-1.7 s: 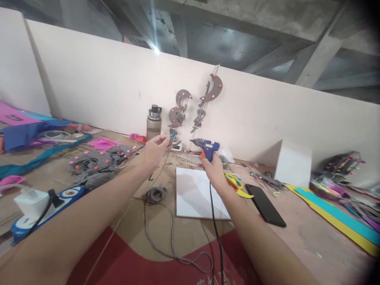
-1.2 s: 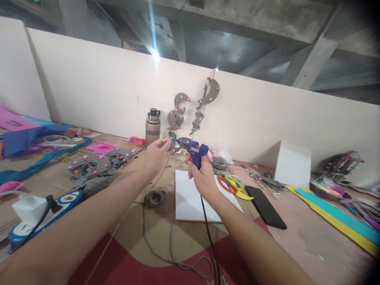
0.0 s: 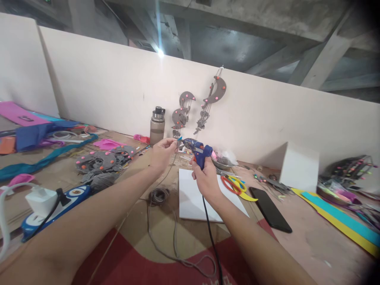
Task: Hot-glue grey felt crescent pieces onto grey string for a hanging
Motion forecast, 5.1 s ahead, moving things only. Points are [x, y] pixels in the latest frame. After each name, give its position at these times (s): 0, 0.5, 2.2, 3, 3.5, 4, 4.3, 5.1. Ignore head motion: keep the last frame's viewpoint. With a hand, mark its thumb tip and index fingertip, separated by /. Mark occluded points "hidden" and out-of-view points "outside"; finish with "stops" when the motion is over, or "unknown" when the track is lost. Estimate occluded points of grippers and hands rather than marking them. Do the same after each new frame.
blue hot glue gun: [198, 151] [197, 151] hidden [208, 181] stops
grey felt crescent with teal tip: [178, 142] [178, 143] [186, 148] [198, 154] [196, 155] [197, 156] [196, 157] [190, 160]
left hand: [180, 141]/[178, 142] [179, 141]/[178, 142] [185, 148]/[185, 148] [199, 156]/[199, 155] [197, 154]/[195, 155] [198, 155]/[196, 156] [198, 156]/[195, 157] [195, 155]/[190, 157]

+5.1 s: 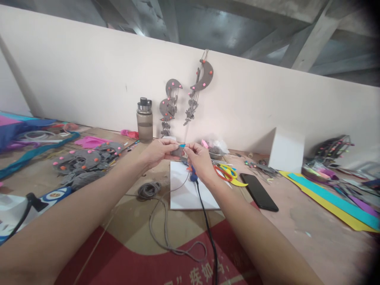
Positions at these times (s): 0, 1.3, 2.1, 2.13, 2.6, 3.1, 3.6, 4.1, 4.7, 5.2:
grey felt crescent with teal tip: [178, 151] [171, 162] [178, 160] [178, 160] [181, 157] [183, 154] [168, 147] [163, 145] [171, 137] [173, 145]
grey string: [166, 219] [165, 219] [165, 219] [166, 219] [165, 218] [165, 218] [166, 217] [167, 219] [162, 218] [170, 211]
left hand: [182, 146]/[178, 149] [180, 150]/[175, 146] [186, 148]/[184, 149] [186, 148]/[184, 149] [185, 153]/[186, 151] [191, 145]/[188, 146] [172, 137]/[168, 139] [159, 135]/[158, 137] [173, 134]/[178, 134] [176, 145]/[179, 146]
right hand: [184, 147]/[183, 150] [183, 149]/[183, 152] [188, 145]/[187, 147] [188, 145]/[187, 146] [189, 146]/[187, 147] [190, 145]/[188, 147] [179, 154]/[174, 157] [150, 181]/[155, 191] [172, 141]/[176, 142] [190, 136]/[189, 142]

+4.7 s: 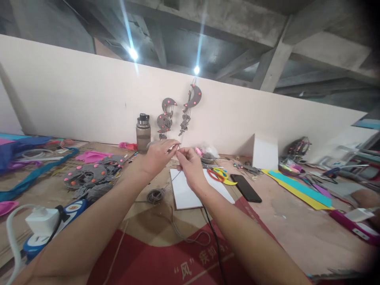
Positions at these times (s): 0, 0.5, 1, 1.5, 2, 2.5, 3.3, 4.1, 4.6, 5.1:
grey felt crescent with teal tip: [175, 148] [176, 154] [176, 157] [180, 161] [181, 161] [183, 160] [181, 159] [181, 158] [182, 159] [184, 160]
grey string: [173, 214] [178, 209] stops
left hand: [177, 146]/[180, 145] [178, 154]/[181, 154] [182, 150]/[179, 151] [186, 153]/[183, 156] [188, 154]/[184, 156] [189, 157]/[186, 157] [187, 155]/[183, 157] [186, 155]/[184, 157] [184, 159]/[184, 159] [188, 158]/[185, 158]
right hand: [177, 151]/[179, 151] [189, 146]/[188, 151] [186, 151]/[185, 151] [187, 156]/[186, 157] [186, 155]/[187, 157] [186, 156]/[189, 158] [184, 156]/[185, 158] [183, 155]/[184, 159] [184, 156]/[183, 161] [186, 155]/[190, 160]

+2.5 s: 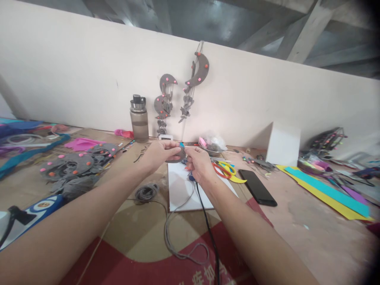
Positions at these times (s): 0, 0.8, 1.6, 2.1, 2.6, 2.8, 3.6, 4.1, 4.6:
left hand: [186, 150]/[184, 149] [184, 147]/[180, 149] [183, 148]/[181, 149] [180, 153]/[180, 152] [185, 151]/[182, 151] [185, 150]/[181, 150] [180, 146]/[179, 147] [179, 147]/[182, 147] [180, 151]/[184, 150]
right hand: [184, 148]/[187, 151] [181, 149]/[182, 151] [180, 147]/[182, 151] [181, 149]/[180, 154] [183, 148]/[189, 153] [184, 146]/[190, 151] [182, 142]/[184, 148] [180, 143]/[181, 148] unknown

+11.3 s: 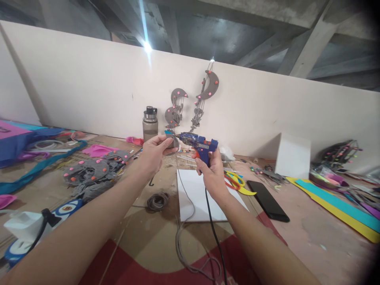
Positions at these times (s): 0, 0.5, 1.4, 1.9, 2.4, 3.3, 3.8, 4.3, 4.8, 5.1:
blue hot glue gun: [200, 145] [200, 144] [203, 161] [206, 176] stops
grey felt crescent with teal tip: [172, 144] [172, 142] [174, 145] [186, 150] [192, 156] [193, 157] stops
left hand: [175, 139]/[170, 141] [174, 139]/[170, 140] [176, 141]/[175, 142] [190, 151]/[190, 152] [198, 153]/[194, 154] [198, 151]/[195, 154] [198, 152]/[196, 155] [195, 153]/[191, 157] [198, 156]/[195, 159] [197, 153]/[194, 157]
right hand: [197, 158]/[202, 147] [197, 157]/[202, 147] [199, 164]/[201, 165] [197, 156]/[201, 156] [199, 155]/[198, 157] stops

